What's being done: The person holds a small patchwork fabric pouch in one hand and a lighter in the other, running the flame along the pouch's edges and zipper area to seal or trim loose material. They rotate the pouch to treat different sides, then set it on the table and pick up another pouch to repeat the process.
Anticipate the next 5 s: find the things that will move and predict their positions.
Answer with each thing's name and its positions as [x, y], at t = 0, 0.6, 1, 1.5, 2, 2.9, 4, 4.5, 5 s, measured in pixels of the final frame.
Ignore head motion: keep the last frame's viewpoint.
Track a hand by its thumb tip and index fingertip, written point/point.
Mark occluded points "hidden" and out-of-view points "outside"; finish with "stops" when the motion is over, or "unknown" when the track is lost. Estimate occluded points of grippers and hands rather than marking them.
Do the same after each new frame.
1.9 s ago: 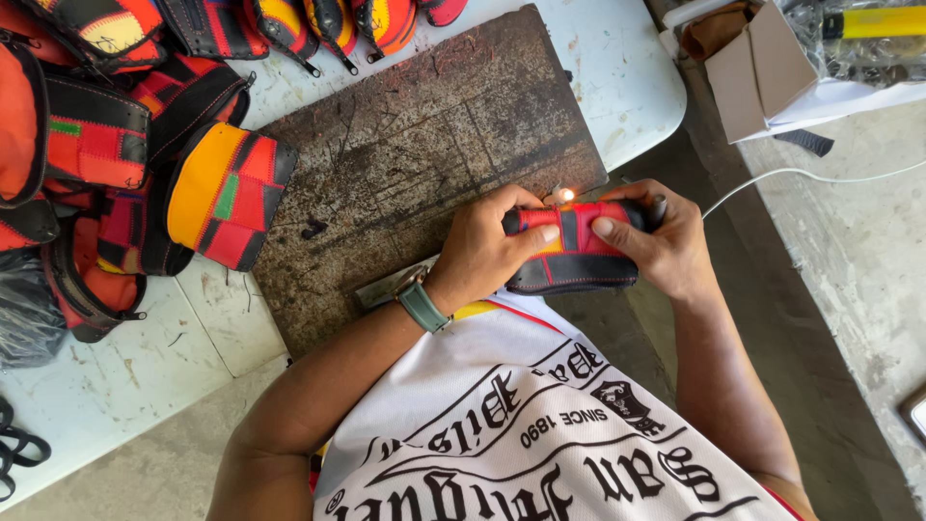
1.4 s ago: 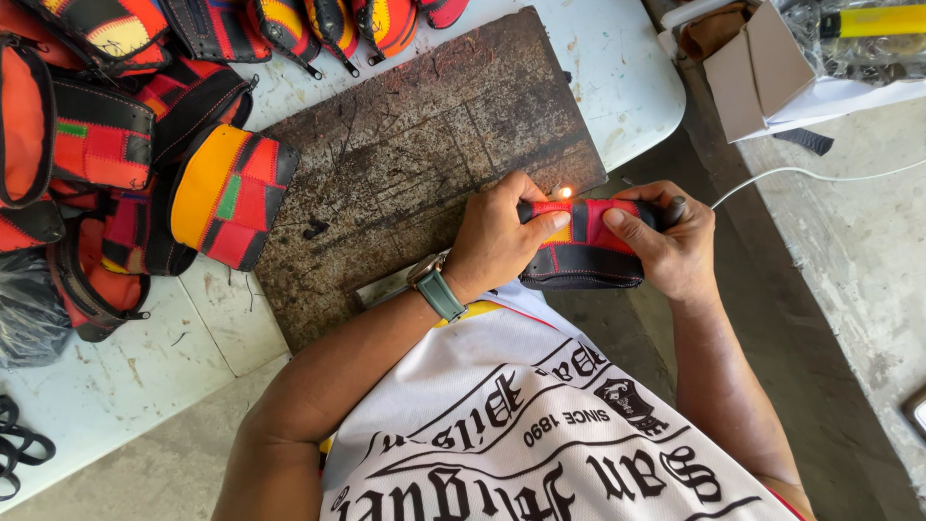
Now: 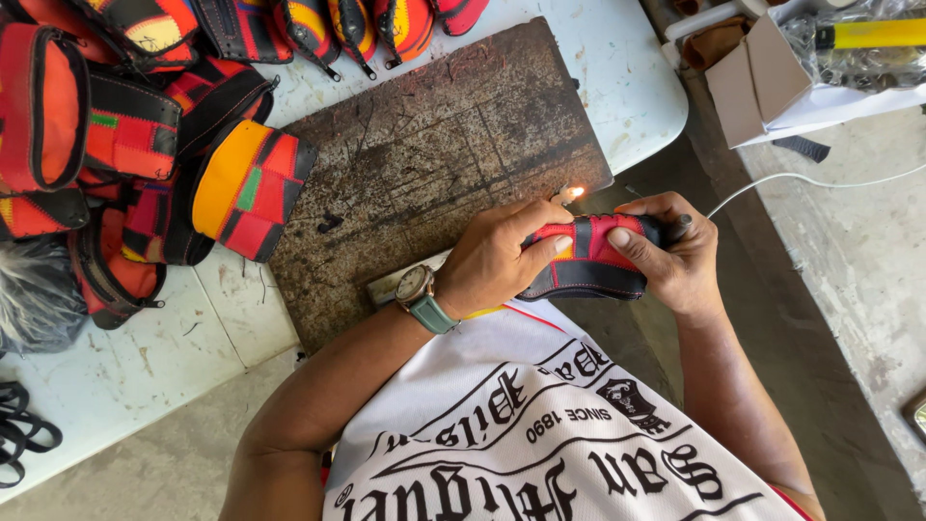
red patchwork zip pouch: [586, 256] [585, 250] [589, 260] [573, 261] [482, 249] [560, 270] [550, 229] [424, 224] [407, 218]
slim black hand tool: [677, 227] [678, 242] [687, 242] [665, 247] [591, 247] [642, 239] [655, 227] [603, 236] [552, 245]
left hand: [567, 243]/[566, 216] [550, 226]/[541, 200] [560, 235]/[548, 219] [535, 230]/[530, 204] [418, 216]/[417, 186] [555, 243]/[538, 234] [534, 233]/[510, 161] [430, 234]/[409, 184] [395, 197]/[412, 171]
right hand: [613, 232]/[626, 217] [614, 251]/[635, 230] [622, 244]/[638, 234] [602, 251]/[624, 233] [526, 247]/[541, 192] [585, 250]/[589, 235] [599, 225]/[605, 206] [439, 271]/[464, 190] [503, 240]/[466, 194]

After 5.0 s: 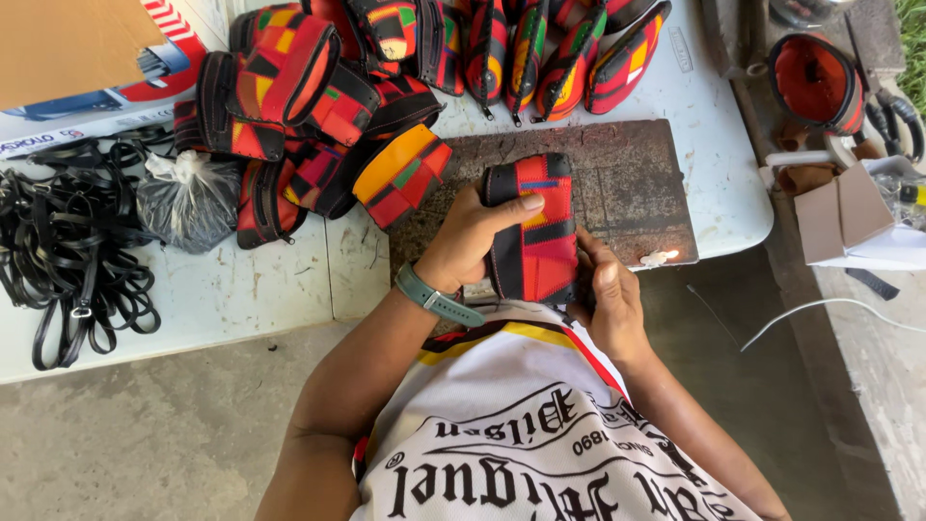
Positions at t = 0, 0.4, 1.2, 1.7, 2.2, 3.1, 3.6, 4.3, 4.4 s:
red patchwork zip pouch: [531, 229] [528, 214] [556, 215] [561, 216] [557, 232] [542, 196] [551, 202] [530, 193] [532, 194]
slim black hand tool: [638, 292] [602, 287] [611, 275] [628, 251] [613, 276] [613, 284] [608, 273] [602, 280] [602, 282]
left hand: [538, 205]/[550, 194] [528, 191]/[536, 183] [563, 261]/[563, 219] [527, 212]/[523, 144] [542, 215]/[527, 155] [531, 195]/[504, 130] [538, 208]/[497, 129] [521, 189]/[479, 127] [524, 197]/[479, 137]
right hand: [610, 265]/[574, 230] [625, 249]/[575, 236] [648, 255]/[577, 245] [589, 254]/[580, 233] [637, 244]/[571, 251] [632, 244]/[567, 235] [623, 240]/[563, 235] [615, 246]/[557, 239] [615, 248]/[562, 237]

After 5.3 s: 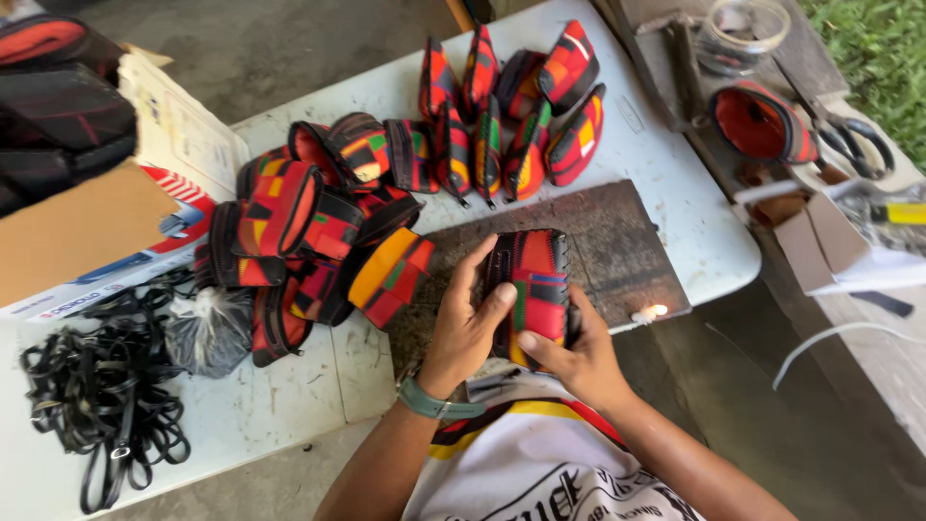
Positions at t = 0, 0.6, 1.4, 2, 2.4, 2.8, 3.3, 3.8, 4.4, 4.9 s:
red patchwork zip pouch: [530, 294] [417, 134] [410, 162] stops
patchwork zip pouch with orange lining: [762, 123] [762, 123] [656, 194] [512, 381] [508, 350] [505, 317] [499, 330] [562, 366] [644, 394] [664, 367]
slim black hand tool: [689, 269] [759, 211] [742, 221] [565, 333] [571, 298] [558, 277] [557, 301] [622, 355] [715, 379] [734, 349]
left hand: [510, 289]/[486, 234] [408, 108]/[371, 82] [539, 267]/[534, 206] [503, 363]/[520, 344] [509, 341]/[499, 330] [503, 288]/[486, 278] [480, 318]/[477, 303] [537, 345]/[543, 341] [628, 389]/[636, 373] [650, 364]/[656, 352]
right hand: [524, 336]/[536, 290] [696, 233]/[714, 202] [719, 240]/[726, 220] [564, 366]/[540, 329] [549, 333]/[546, 314] [536, 294]/[545, 291] [529, 325]/[538, 301] [579, 367]/[599, 360] [668, 377]/[690, 375] [689, 345]/[711, 349]

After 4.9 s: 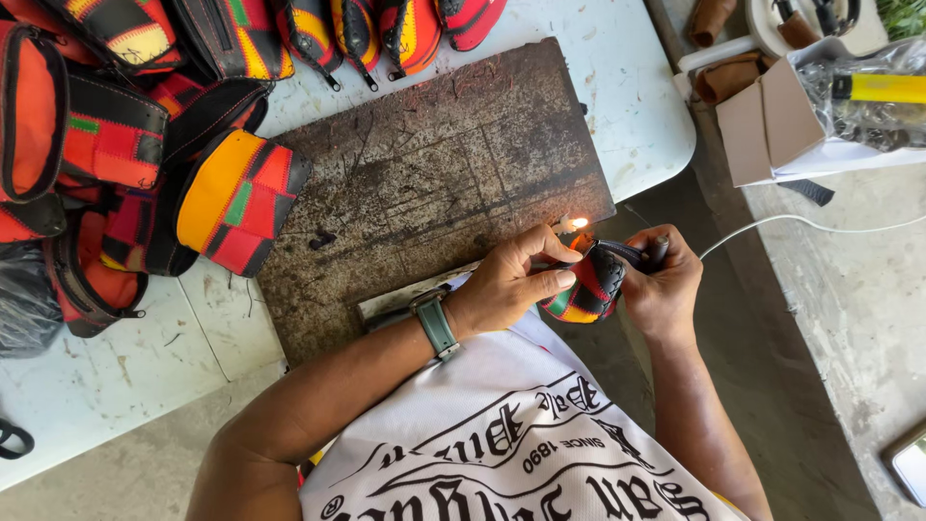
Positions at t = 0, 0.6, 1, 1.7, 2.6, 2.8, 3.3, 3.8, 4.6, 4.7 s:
patchwork zip pouch with orange lining: [583, 282] [584, 281] [581, 281] [571, 299] [454, 315] [461, 298] [433, 229] [371, 196] [422, 214] [423, 224]
slim black hand tool: [655, 252] [655, 246] [650, 241] [643, 284] [517, 227] [502, 209] [505, 229] [524, 246] [514, 241] [512, 248]
left hand: [569, 278]/[576, 263] [568, 278]/[571, 262] [564, 275]/[567, 260] [529, 332]/[543, 327] [421, 282]/[456, 275] [398, 268]/[428, 257] [414, 255]/[418, 227] [333, 190]/[326, 139] [394, 236]/[397, 184] [402, 243]/[405, 193]
right hand: [610, 249]/[632, 253] [608, 243]/[631, 248] [604, 242]/[626, 245] [587, 284]/[627, 280] [490, 234]/[489, 249] [479, 211]/[470, 216] [455, 253]/[456, 215] [574, 192]/[467, 200] [465, 258]/[468, 238] [470, 272]/[474, 224]

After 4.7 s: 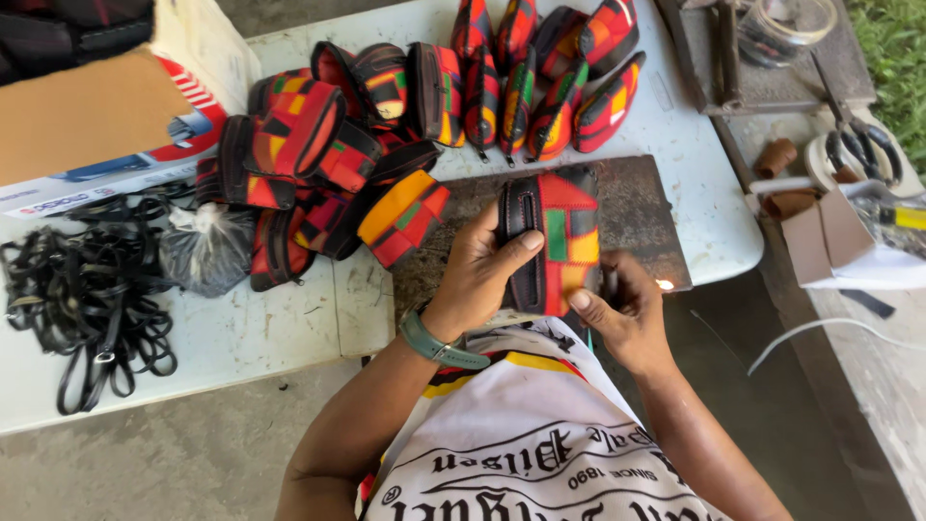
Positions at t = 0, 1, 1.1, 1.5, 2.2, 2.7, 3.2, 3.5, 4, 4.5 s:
patchwork zip pouch with orange lining: [550, 243] [623, 361] [619, 361] [626, 359] [626, 368] [647, 356] [646, 367] [650, 370] [627, 356] [605, 312]
slim black hand tool: [609, 282] [692, 333] [687, 334] [691, 331] [684, 347] [700, 333] [702, 340] [713, 344] [707, 330] [659, 338]
left hand: [544, 241]/[551, 212] [621, 325]/[619, 291] [618, 313]/[616, 298] [614, 323]/[613, 269] [638, 322]/[630, 319] [648, 310]/[641, 314] [646, 322]/[640, 311] [643, 329]/[640, 298] [608, 332]/[613, 284] [604, 302]/[594, 262]
right hand: [573, 292]/[579, 262] [653, 322]/[653, 323] [647, 324]/[651, 325] [659, 318]/[656, 316] [653, 337]/[641, 335] [667, 323]/[658, 325] [666, 334]/[663, 331] [671, 348]/[676, 319] [665, 337]/[667, 307] [604, 354]/[623, 303]

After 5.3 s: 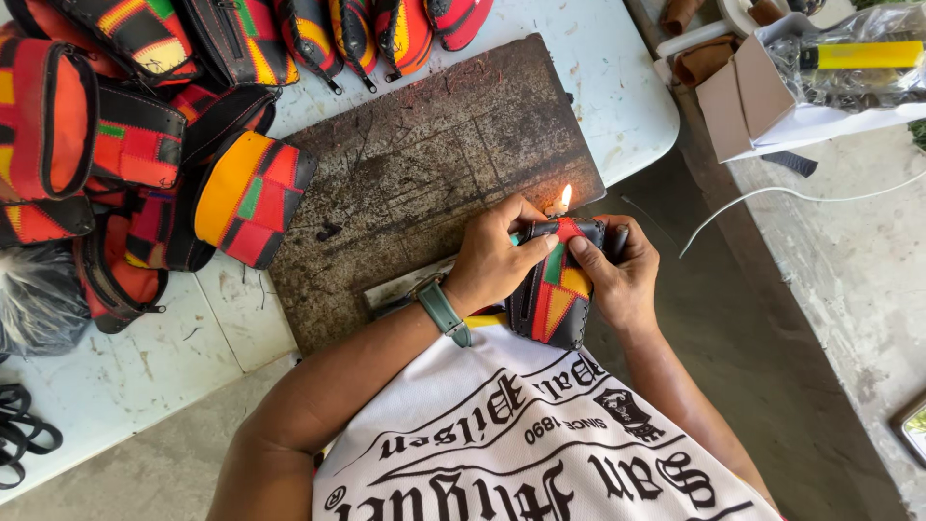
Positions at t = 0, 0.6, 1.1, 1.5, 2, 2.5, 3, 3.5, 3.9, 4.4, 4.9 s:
patchwork zip pouch with orange lining: [556, 282] [561, 278] [549, 289] [455, 220] [419, 262] [406, 250] [385, 205] [458, 247] [471, 293] [508, 296] [562, 292]
slim black hand tool: [618, 240] [619, 229] [624, 251] [568, 237] [532, 236] [533, 241] [533, 242] [539, 218] [532, 225] [572, 240] [607, 234]
left hand: [555, 240]/[542, 225] [559, 231]/[544, 221] [532, 251]/[526, 229] [406, 246]/[340, 178] [334, 302]/[343, 204] [370, 252]/[355, 194] [360, 237]/[326, 189] [449, 335]/[414, 272] [463, 244]/[455, 210] [503, 261]/[484, 246] [557, 242]/[532, 244]
right hand: [576, 240]/[586, 230] [579, 226]/[587, 224] [572, 268]/[590, 234] [516, 270]/[528, 208] [495, 275]/[487, 217] [550, 216]/[495, 208] [549, 218]/[481, 189] [482, 254]/[492, 197] [485, 242]/[497, 196] [529, 243]/[535, 237] [581, 235]/[574, 237]

